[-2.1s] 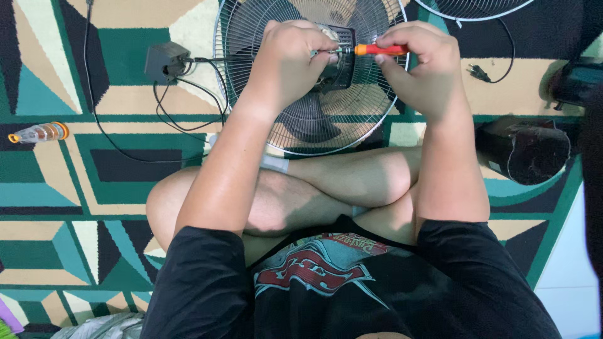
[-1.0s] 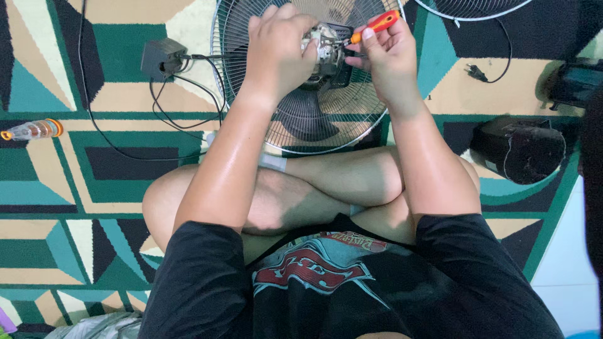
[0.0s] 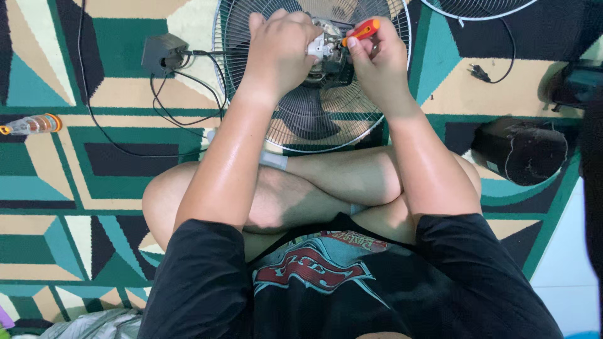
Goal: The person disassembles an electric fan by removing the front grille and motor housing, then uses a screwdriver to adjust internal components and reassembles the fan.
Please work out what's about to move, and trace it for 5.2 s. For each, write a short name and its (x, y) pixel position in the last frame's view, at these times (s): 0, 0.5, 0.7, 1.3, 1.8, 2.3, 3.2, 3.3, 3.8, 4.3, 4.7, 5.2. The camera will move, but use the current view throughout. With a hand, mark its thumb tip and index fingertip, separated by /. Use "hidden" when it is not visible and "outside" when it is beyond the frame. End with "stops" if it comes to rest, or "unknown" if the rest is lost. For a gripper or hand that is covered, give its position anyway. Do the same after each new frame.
red and orange screwdriver: (358, 35) (345, 35) (344, 38) (342, 38) (336, 40) (346, 38) (334, 43) (334, 43) (334, 44) (333, 42) stops
left hand: (315, 58)/(320, 36) (316, 55)/(317, 38) (315, 56)/(318, 37) (312, 54)/(317, 36) (312, 50)/(314, 37) (312, 51)/(315, 36) (311, 56)/(315, 31) (319, 47)/(321, 21) (333, 44)/(342, 37) (337, 53)/(343, 39) (339, 45)/(339, 33) (344, 51)/(331, 37)
right hand: (350, 38)/(356, 30) (334, 44)/(344, 36) (333, 46)/(344, 34) (327, 44)/(340, 30) (329, 43)/(333, 31) (336, 33)/(332, 26) (334, 50)/(326, 34) (331, 56)/(330, 43) (331, 56)/(330, 43) (331, 60)/(333, 40) (332, 46)/(337, 38) (330, 54)/(328, 45)

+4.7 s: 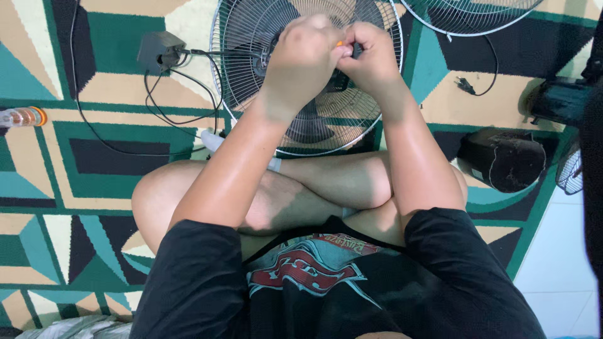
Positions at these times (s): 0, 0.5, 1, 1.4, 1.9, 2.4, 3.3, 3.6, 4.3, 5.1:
left hand: (346, 49)/(346, 38) (351, 55)/(340, 41) (348, 60)/(341, 46) (341, 51)/(338, 42) (351, 54)/(340, 42) (350, 59)/(341, 47) (352, 62)/(352, 43) (342, 57)/(351, 41) (354, 52)/(336, 46) (341, 53)/(351, 43)
right hand: (335, 52)/(341, 44) (334, 59)/(332, 50) (333, 56)/(335, 46) (334, 57)/(326, 48) (333, 53)/(332, 48) (330, 58)/(333, 56) (335, 63)/(335, 54) (335, 63)/(334, 52) (328, 57)/(330, 52) (329, 66)/(334, 43)

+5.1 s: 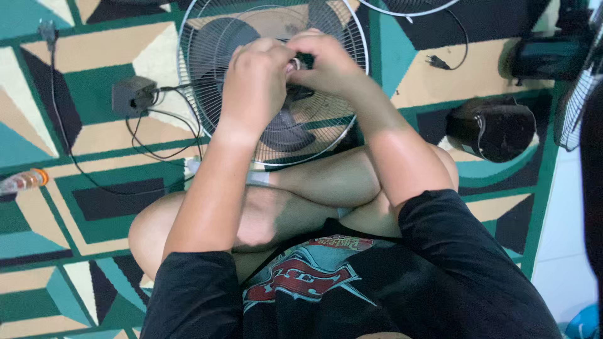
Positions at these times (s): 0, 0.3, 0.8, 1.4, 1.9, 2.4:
left hand: (286, 65)/(292, 53) (294, 66)/(290, 46) (292, 69)/(290, 54) (295, 66)/(280, 62) (291, 63)/(291, 55) (220, 25)/(214, 25)
right hand: (287, 77)/(285, 55) (287, 72)/(285, 64) (289, 69)/(284, 58) (309, 89)/(301, 49) (391, 74)/(389, 76) (358, 50)/(363, 58)

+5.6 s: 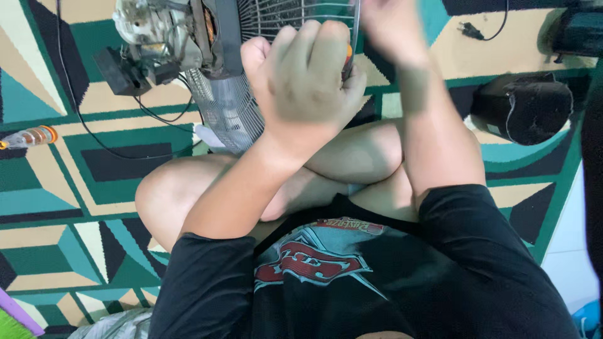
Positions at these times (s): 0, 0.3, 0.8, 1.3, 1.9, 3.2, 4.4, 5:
red and orange screwdriver: (348, 55) (338, 46) (341, 55) (310, 23) outside (239, 2) hidden (261, 33)
electric fan with wire grille and exposed motor: (231, 42) (219, 49) (219, 52) (256, 42) (283, 24) (277, 39) stops
left hand: (344, 56)/(341, 41) (333, 49)/(330, 23) (341, 56)/(332, 42) (372, 65)/(377, 64) (273, 9)/outside (255, 5)/outside (250, 6)/outside (252, 47)/(261, 42)
right hand: (333, 28)/(339, 23) (280, 96)/(276, 88) (319, 27)/(317, 23) outside/(380, 18) outside outside outside (283, 28)/(285, 29)

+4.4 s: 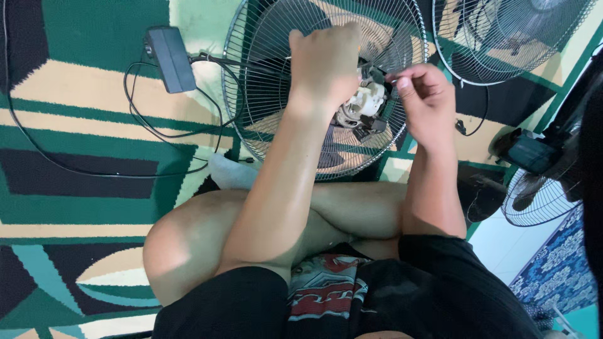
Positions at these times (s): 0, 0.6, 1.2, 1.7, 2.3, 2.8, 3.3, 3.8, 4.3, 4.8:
red and orange screwdriver: hidden (350, 91) (357, 68) (361, 82) (366, 72) (354, 81) (354, 75) (355, 69) (395, 67) (400, 54)
left hand: (360, 69)/(353, 53) (335, 99)/(344, 97) (367, 79)/(357, 68) (368, 92)/(367, 90) (381, 80)/(373, 75) (356, 84)/(351, 82) (358, 89)/(352, 86) (362, 81)/(353, 77) (390, 80)/(401, 34) (401, 65)/(408, 36)
right hand: (399, 81)/(401, 78) (386, 103)/(386, 103) (389, 88)/(389, 91) (388, 108)/(393, 112) (389, 99)/(393, 104) (388, 97)/(392, 102) (388, 91)/(390, 96) (409, 75)/(408, 72) (430, 77)/(421, 72) (429, 97)/(432, 108)

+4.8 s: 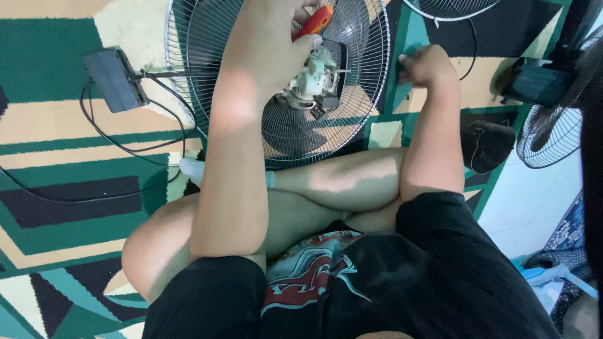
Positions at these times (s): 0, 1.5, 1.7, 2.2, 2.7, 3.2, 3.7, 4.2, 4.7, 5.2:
red and orange screwdriver: (313, 24) (308, 65) (305, 66) (297, 71) (302, 61) (304, 55) (319, 72) (299, 60) (318, 69) hidden
left hand: (319, 37)/(315, 2) (279, 49)/(270, 52) (278, 50)/(270, 50) (277, 51)/(269, 52) (280, 51)/(269, 51) (282, 52)/(269, 53) (280, 38)/(268, 26) (315, 76)/(291, 58) (323, 79)/(314, 66) (337, 57)/(305, 42)
right hand: (403, 57)/(409, 68) (319, 62)/(325, 44) (315, 64)/(319, 46) (302, 70)/(309, 52) (307, 58)/(313, 36) (311, 49)/(321, 28) (307, 68)/(317, 63) (306, 65)/(308, 56) (302, 61)/(299, 58) (300, 56)/(314, 53)

